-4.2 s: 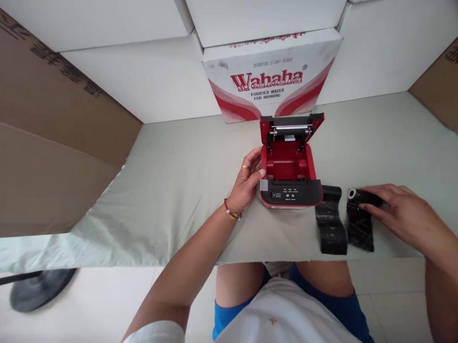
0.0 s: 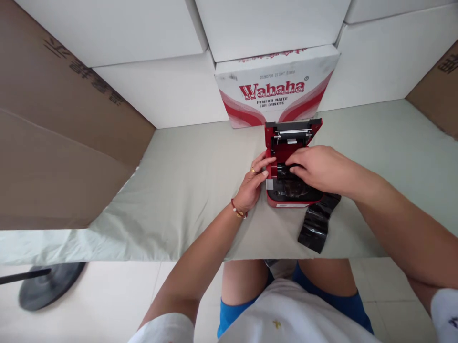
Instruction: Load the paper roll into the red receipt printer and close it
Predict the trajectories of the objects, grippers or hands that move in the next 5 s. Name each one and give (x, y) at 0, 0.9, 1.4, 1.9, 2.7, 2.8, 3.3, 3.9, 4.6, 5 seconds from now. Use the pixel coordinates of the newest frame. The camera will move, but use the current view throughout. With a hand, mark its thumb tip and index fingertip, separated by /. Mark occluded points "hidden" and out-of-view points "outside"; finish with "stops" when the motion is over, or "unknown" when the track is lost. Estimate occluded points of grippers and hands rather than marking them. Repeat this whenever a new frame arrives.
thin black paper roll: (290, 175) (372, 189) (369, 207) stops
thick black paper roll: (323, 207) (323, 207) (330, 201) (342, 188) (315, 193) (310, 174) (289, 165) (289, 170) (297, 185) (297, 185)
left hand: (267, 171)/(274, 158) (266, 180)/(271, 154) (274, 212)/(273, 151) (262, 179)/(270, 159) (307, 216)/(302, 188) (298, 217)/(296, 189) (298, 210)/(317, 196) (307, 209)/(321, 199) (306, 213)/(318, 197) (267, 168)/(279, 159)
right hand: (292, 167)/(286, 171) (371, 193)/(363, 183) (328, 197)/(323, 189) (339, 197)/(325, 187) (316, 197)/(295, 185) (309, 178)/(294, 168) (293, 161)/(290, 161) (288, 162)/(286, 166) (316, 175)/(302, 170) (316, 179)/(302, 171)

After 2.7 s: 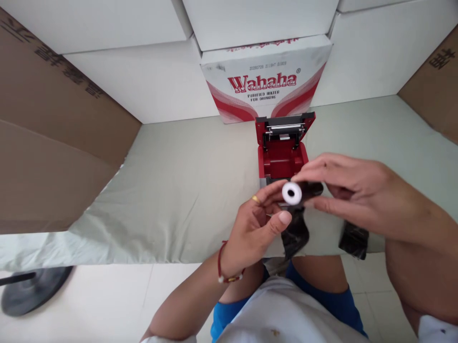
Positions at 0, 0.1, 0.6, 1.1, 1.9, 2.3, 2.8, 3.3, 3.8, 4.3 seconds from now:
thick black paper roll: (301, 191) (298, 171) (279, 162) (278, 167) (286, 183) (286, 183) (286, 183) (286, 183) (279, 165) (280, 162)
left hand: (294, 216)/(290, 186) (286, 216)/(284, 187) (288, 208)/(306, 194) (297, 208)/(310, 197) (296, 212)/(307, 196) (256, 166)/(269, 156) (266, 182)/(246, 136) (267, 183)/(251, 140) (258, 168)/(263, 146) (263, 168)/(264, 146)
right hand: (304, 195)/(283, 183) (298, 175)/(284, 165) (284, 158)/(282, 159) (278, 159)/(277, 163) (306, 173)/(292, 167) (307, 176)/(293, 168) (309, 215)/(293, 198) (305, 212)/(292, 201) (292, 159)/(287, 165) (291, 162)/(283, 157)

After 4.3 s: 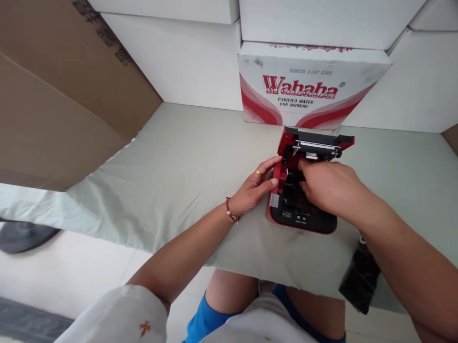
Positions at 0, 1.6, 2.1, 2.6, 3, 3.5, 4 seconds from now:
thin black paper roll: (366, 259) (366, 259) (371, 256) (324, 195) (299, 178) stops
thick black paper roll: (295, 178) (334, 228) stops
left hand: (278, 182)/(283, 158) (276, 181)/(282, 158) (277, 180)/(284, 158) (277, 182)/(284, 158) (278, 182)/(285, 159) (291, 231)/(307, 210) (296, 227)/(309, 236)
right hand: (307, 182)/(299, 173) (393, 225)/(387, 216) (379, 266)/(366, 248) (323, 193)/(316, 179) (307, 176)/(299, 165) (312, 174)/(305, 179) (353, 140)/(326, 141)

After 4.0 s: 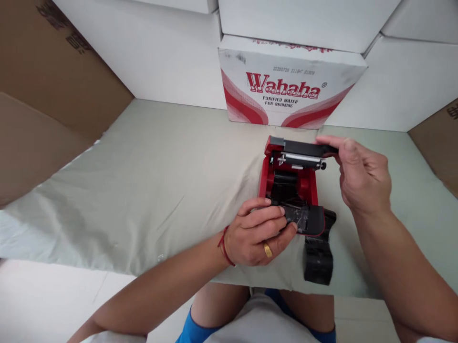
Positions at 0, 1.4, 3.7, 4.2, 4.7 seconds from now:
thin black paper roll: (286, 181) (286, 181) (372, 231) (340, 261) (340, 261)
thick black paper roll: (323, 231) (323, 231) (323, 231) (322, 232) (356, 222)
left hand: (286, 231)/(300, 239) (258, 196)/(265, 180) (266, 181)/(270, 164) (266, 182)/(271, 164) (246, 172)/(249, 167)
right hand: (338, 141)/(312, 142) (315, 213)/(299, 202) (374, 228)/(369, 217) (321, 216)/(314, 205) (364, 246)/(351, 217)

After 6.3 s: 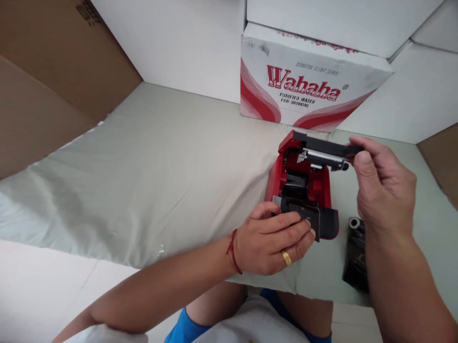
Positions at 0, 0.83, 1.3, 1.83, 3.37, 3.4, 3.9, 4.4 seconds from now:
thin black paper roll: (357, 239) (357, 239) (357, 239) (357, 239) (357, 239) (357, 239) (364, 234) (330, 206)
left hand: (306, 237)/(312, 237) (269, 189)/(286, 177) (281, 205)/(272, 152) (279, 208)/(269, 151) (271, 174)/(275, 164) (271, 173)/(274, 164) (268, 170)/(270, 168) (269, 198)/(277, 184)
right hand: (354, 153)/(346, 140) (337, 208)/(320, 202) (332, 255)/(307, 230) (325, 250)/(310, 233) (348, 225)/(342, 215) (353, 222)/(348, 212) (359, 231)/(354, 222) (336, 211)/(328, 194)

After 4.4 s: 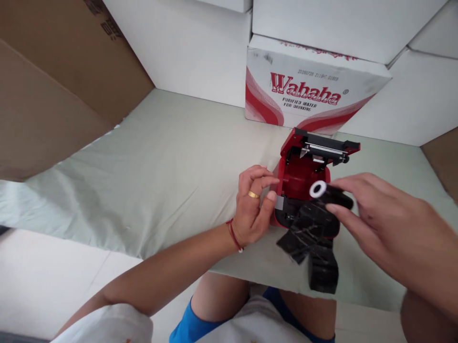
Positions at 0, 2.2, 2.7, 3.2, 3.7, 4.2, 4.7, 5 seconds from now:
red and black receipt printer: (308, 184) (303, 194) (307, 194) (304, 192) (306, 187) stops
thin black paper roll: (330, 199) (308, 206) (308, 206) (308, 206) (308, 206) (304, 177) (372, 230) (362, 250)
right hand: (337, 207)/(330, 191) (333, 207)/(322, 196) (335, 235)/(324, 198) (325, 242)/(309, 230) (319, 185)/(304, 187) (307, 183)/(304, 174) (375, 230)/(370, 221) (344, 225)/(335, 215)

